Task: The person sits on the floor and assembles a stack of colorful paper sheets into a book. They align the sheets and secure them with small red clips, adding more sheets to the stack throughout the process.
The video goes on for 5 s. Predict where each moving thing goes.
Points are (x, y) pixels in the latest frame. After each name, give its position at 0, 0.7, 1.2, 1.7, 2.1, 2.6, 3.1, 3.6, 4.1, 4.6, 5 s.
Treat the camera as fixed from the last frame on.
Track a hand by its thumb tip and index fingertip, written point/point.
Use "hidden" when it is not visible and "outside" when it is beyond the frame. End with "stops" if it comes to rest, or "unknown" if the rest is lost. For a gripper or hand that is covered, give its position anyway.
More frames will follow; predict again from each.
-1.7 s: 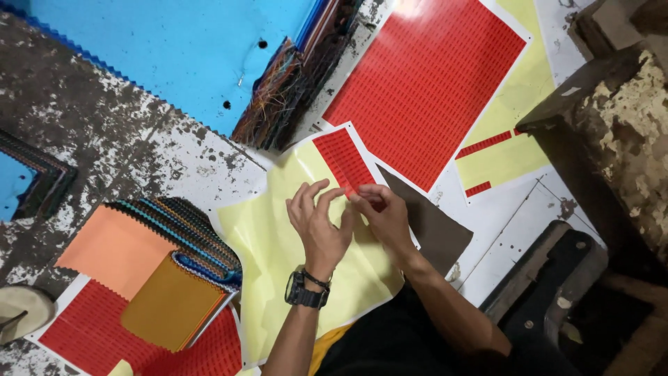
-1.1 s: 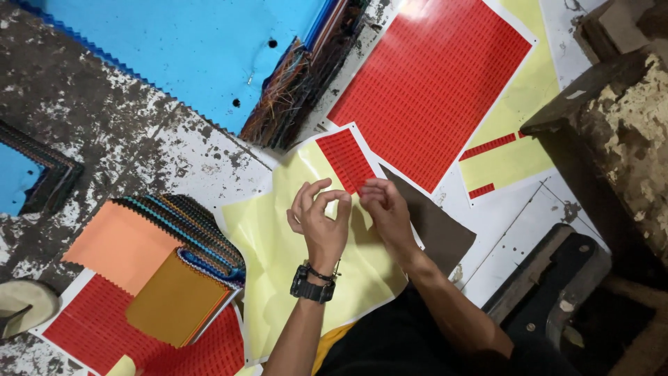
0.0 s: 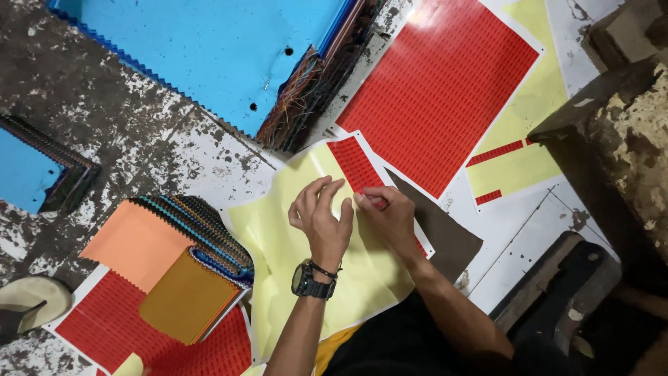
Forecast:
small red sticker: hidden (342, 191) (332, 181) (328, 171) (325, 162) (302, 166) (303, 167) (305, 167) (307, 170) (298, 173) (291, 169)
small red sticker: hidden hidden hidden hidden hidden hidden hidden hidden (355, 196) (342, 194) (331, 193)
left hand: (350, 199)/(344, 184) (344, 196)/(317, 168) (348, 201)/(324, 167) (347, 183)/(323, 142) (349, 184)/(309, 156) (343, 198)/(319, 162) (344, 199)/(322, 166) (344, 198)/(323, 167) (347, 197)/(324, 171) (337, 194)/(313, 174) (336, 197)/(309, 168)
right hand: (353, 199)/(362, 191) (357, 195)/(364, 183) (351, 190)/(360, 181) (354, 190)/(359, 184) (364, 187)/(365, 171) (354, 191)/(359, 183) (356, 186)/(363, 179) (357, 187)/(365, 182) (360, 198)/(362, 197) (354, 190)/(358, 181) (352, 185)/(360, 176)

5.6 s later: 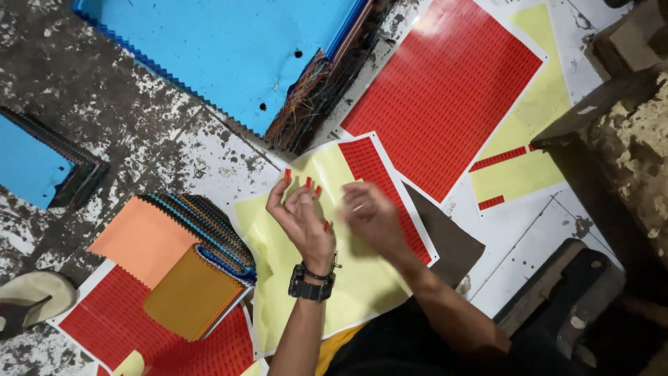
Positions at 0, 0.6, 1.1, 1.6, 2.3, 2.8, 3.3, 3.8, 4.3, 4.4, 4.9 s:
multicolored fabric swatch book: (181, 260) (181, 260) (181, 260) (181, 260) (181, 260) (190, 263) (193, 258) (204, 247) (187, 263) (190, 261) (196, 255)
small red sticker: (288, 174) (277, 178) (268, 180) (147, 243) (98, 295) (102, 250) (102, 248) (104, 248) hidden hidden hidden
small red sticker: (309, 182) (308, 176) (287, 178) hidden hidden hidden hidden hidden (107, 254) (114, 251) (120, 238)
small red sticker: (318, 191) (310, 189) (302, 187) hidden hidden hidden hidden hidden hidden hidden hidden
small red sticker: (327, 226) (307, 229) (290, 231) (200, 298) hidden hidden hidden hidden hidden hidden hidden
left hand: (308, 194)/(285, 182) (336, 201)/(316, 178) (267, 199)/(263, 185) (157, 261)/(178, 249) (65, 330)/(79, 299) (119, 270)/(113, 261) (124, 267)/(120, 248) (109, 277)/(80, 255) (103, 279)/(75, 257) (106, 279)/(78, 258) (115, 274)/(112, 256)
right hand: (343, 213)/(347, 188) (351, 182)/(361, 176) (304, 250)/(306, 242) (205, 235)/(198, 227) (115, 285)/(115, 283) (121, 242)/(124, 240) (119, 243)/(125, 236) (139, 219)/(143, 218) (127, 251)/(119, 250) (126, 246)/(121, 246) (135, 232)/(134, 229)

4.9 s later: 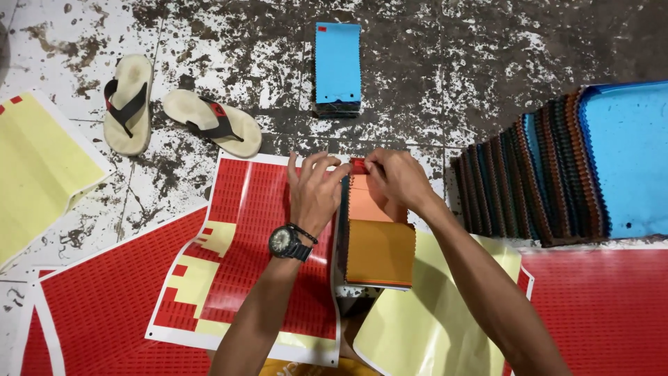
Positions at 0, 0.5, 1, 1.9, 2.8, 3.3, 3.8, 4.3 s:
small red sticker: hidden hidden (341, 167) (360, 162) hidden hidden hidden hidden
small red sticker: hidden hidden hidden hidden hidden (358, 180) (359, 165) (358, 161)
left hand: (332, 179)/(348, 169) (344, 176)/(356, 169) (324, 179)/(326, 142) (332, 177)/(346, 169) (327, 175)/(345, 157) (339, 170)/(345, 147) (334, 175)/(346, 171) (340, 175)/(355, 172)
right hand: (372, 171)/(368, 168) (376, 168)/(375, 154) (372, 195)/(371, 185) (371, 173)/(369, 170) (372, 176)/(376, 170) (361, 189)/(358, 181) (368, 174)/(366, 172) (367, 174)/(370, 168)

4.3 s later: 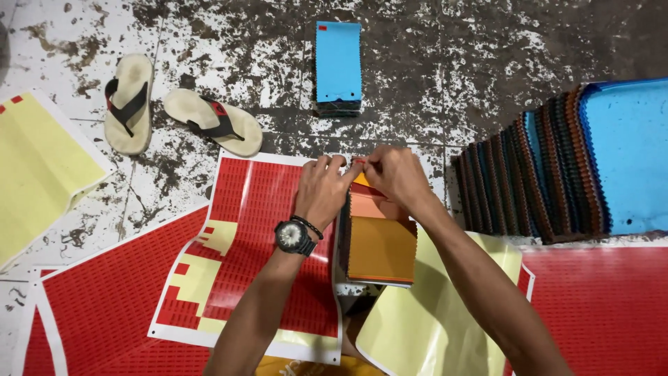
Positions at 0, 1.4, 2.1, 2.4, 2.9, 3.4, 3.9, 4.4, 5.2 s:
left hand: (342, 174)/(357, 170) (371, 151)/(367, 144) (334, 148)/(336, 143) (341, 174)/(350, 168) (344, 175)/(358, 168) (331, 170)/(343, 155) (370, 144)/(378, 139) (338, 158)/(342, 153) (343, 178)/(359, 168)
right hand: (369, 173)/(371, 167) (370, 185)/(365, 182) (374, 176)/(372, 175) (369, 173)/(369, 173) (368, 172)/(372, 170) (373, 161)/(383, 169) (372, 190)/(366, 187) (374, 174)/(370, 174) (376, 172)/(378, 158)

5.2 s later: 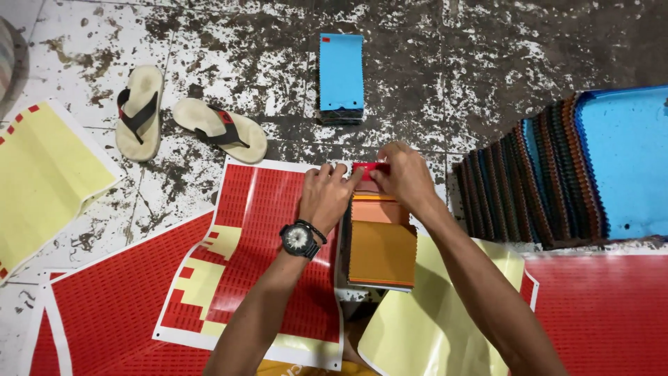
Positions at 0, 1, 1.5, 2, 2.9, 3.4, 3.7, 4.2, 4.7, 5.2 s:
yellow backing sheet with red stickers: (445, 320) (445, 320) (445, 320) (445, 320) (453, 323) (432, 321) (424, 325) (424, 329) (431, 325) (424, 328)
multicolored fabric swatch book: (380, 225) (380, 225) (380, 224) (380, 230) (398, 227) stops
left hand: (344, 183)/(360, 173) (345, 175)/(356, 166) (342, 168)/(356, 166) (354, 182)/(361, 171) (443, 233)/(450, 226) (516, 323)/(527, 297) (501, 323)/(510, 298) (505, 315)/(523, 297) (527, 308)/(523, 292) (512, 303)/(517, 290)
right hand: (377, 177)/(379, 163) (377, 190)/(375, 176) (390, 209)/(370, 168) (400, 236)/(396, 236) (502, 278)/(510, 267) (523, 309)/(511, 300) (507, 298)/(504, 297) (509, 305)/(518, 307) (527, 314)/(533, 305) (506, 299)/(512, 297)

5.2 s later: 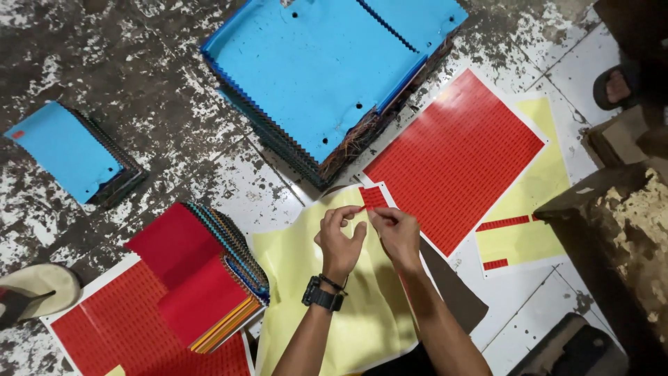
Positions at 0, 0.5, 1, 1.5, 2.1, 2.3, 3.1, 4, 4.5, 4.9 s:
small red sticker: (361, 209) (348, 194) (340, 198) (329, 195) hidden hidden hidden (305, 203) (297, 203) (291, 203)
small red sticker: hidden (367, 213) (355, 215) (346, 201) hidden hidden hidden (336, 209) (322, 210) (311, 210)
left hand: (364, 226)/(360, 212) (360, 217)/(348, 194) (354, 223)/(337, 201) (358, 221)/(326, 196) (351, 229)/(322, 199) (349, 229)/(324, 198) (354, 221)/(317, 196) (351, 235)/(305, 207) (344, 230)/(312, 200) (311, 215)/(289, 207)
right hand: (367, 219)/(373, 211) (371, 231)/(368, 206) (366, 207)/(372, 204) (368, 233)/(364, 218) (362, 204)/(373, 199) (364, 203)/(371, 197) (363, 223)/(363, 219) (366, 241)/(359, 226) (358, 218)/(366, 211) (333, 244)/(337, 240)

